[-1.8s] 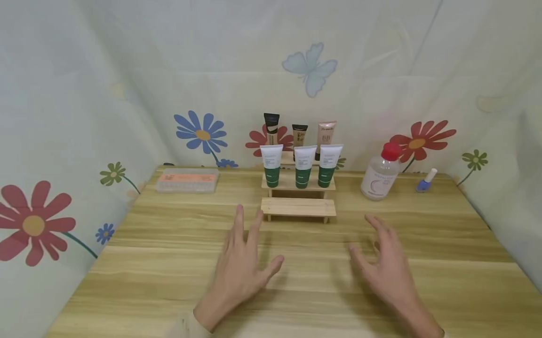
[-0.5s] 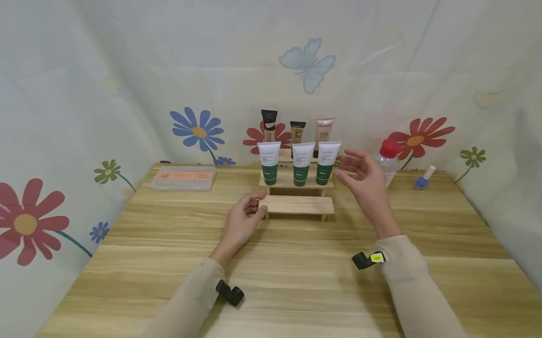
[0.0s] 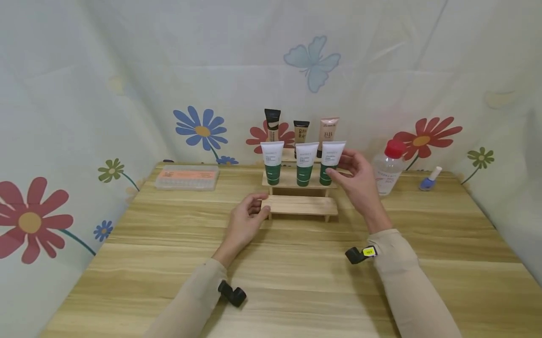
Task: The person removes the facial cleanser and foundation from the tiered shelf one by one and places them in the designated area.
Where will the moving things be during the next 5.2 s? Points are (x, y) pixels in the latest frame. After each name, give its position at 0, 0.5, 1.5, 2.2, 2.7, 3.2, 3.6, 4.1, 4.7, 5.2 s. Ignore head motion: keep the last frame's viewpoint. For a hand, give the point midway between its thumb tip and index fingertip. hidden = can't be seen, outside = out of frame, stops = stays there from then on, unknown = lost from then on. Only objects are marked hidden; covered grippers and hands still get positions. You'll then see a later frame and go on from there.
white and green cleanser tube: (330, 162) (330, 162) (354, 152) (428, 149) (479, 165) (475, 195) (463, 213) (450, 219) (452, 222) (455, 223)
right hand: (326, 161) (323, 163) (345, 153) (416, 149) (465, 165) (466, 194) (457, 209) (447, 215) (454, 215) (458, 210)

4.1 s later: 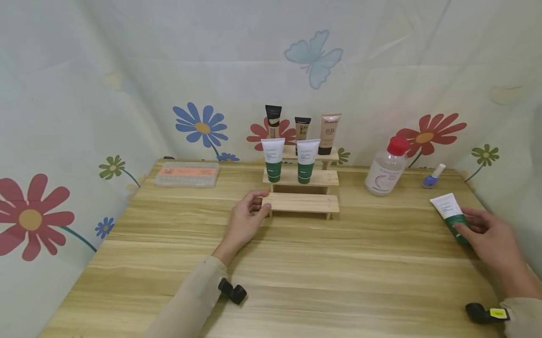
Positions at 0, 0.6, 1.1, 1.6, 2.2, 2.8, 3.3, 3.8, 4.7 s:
white and green cleanser tube: (307, 161) (307, 161) (307, 161) (307, 161) (307, 161) (307, 161) (307, 161) (307, 160) (337, 149)
right hand: (450, 214) (457, 214) (461, 208) (452, 182) (393, 153) (329, 152) (305, 159) (301, 163) (330, 152)

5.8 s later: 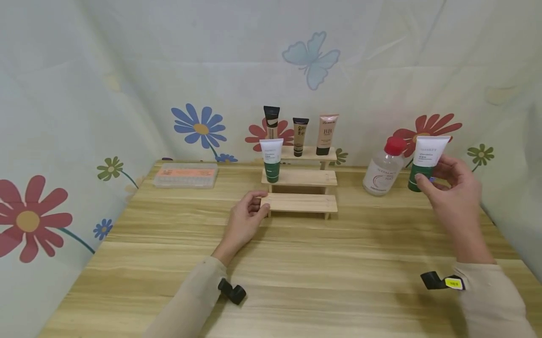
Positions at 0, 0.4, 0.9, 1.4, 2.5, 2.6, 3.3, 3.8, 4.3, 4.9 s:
white and green cleanser tube: (425, 163) (433, 179) (427, 199) (422, 207) (416, 216) stops
right hand: (415, 165) (423, 180) (417, 201) (416, 207) (415, 209) (415, 209) (415, 191) (388, 169) (335, 156) (290, 158)

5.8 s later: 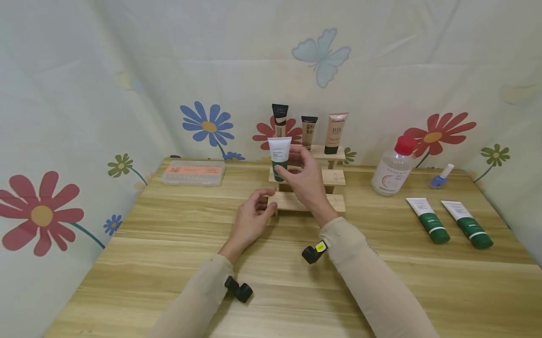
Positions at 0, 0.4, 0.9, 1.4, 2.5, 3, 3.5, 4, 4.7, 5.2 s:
white and green cleanser tube: (279, 159) (280, 159) (296, 160) (325, 158) (408, 186) (408, 209) (403, 212) (402, 213) (403, 216) (405, 206)
right hand: (276, 157) (276, 158) (291, 159) (319, 159) (396, 183) (394, 204) (390, 205) (388, 206) (387, 209) (393, 205)

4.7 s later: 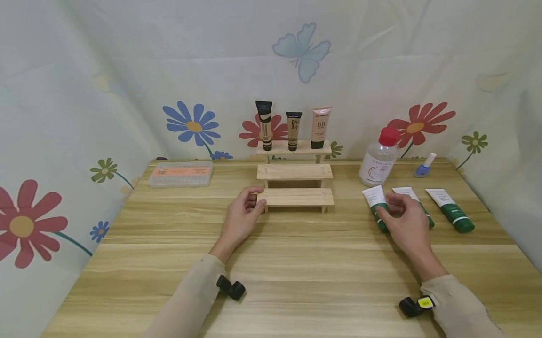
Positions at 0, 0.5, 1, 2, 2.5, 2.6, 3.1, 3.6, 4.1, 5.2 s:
pink BB cream tube: (319, 128) (319, 128) (319, 128) (319, 128) (319, 128) (320, 127) (319, 127) (319, 128) (317, 128) (354, 132)
right hand: (374, 200) (379, 197) (373, 181) (330, 134) (320, 130) (319, 129) (315, 128) (313, 129) (313, 130) (348, 133)

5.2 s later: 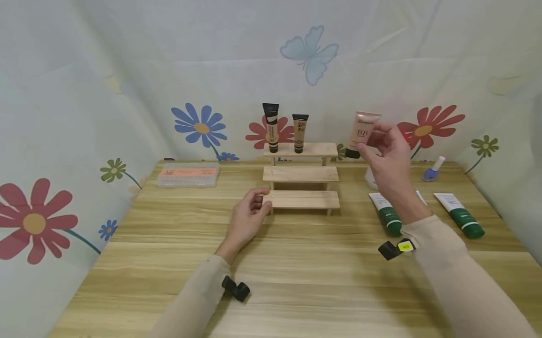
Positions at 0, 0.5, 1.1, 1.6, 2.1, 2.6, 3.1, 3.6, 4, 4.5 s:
pink BB cream tube: (362, 134) (397, 152) (445, 179) (466, 205) (477, 234) (490, 258) (485, 267) (488, 268) (493, 270) (493, 270)
right hand: (355, 136) (390, 151) (437, 178) (459, 204) (470, 232) (480, 250) (477, 253) (483, 257) (492, 254) (490, 245)

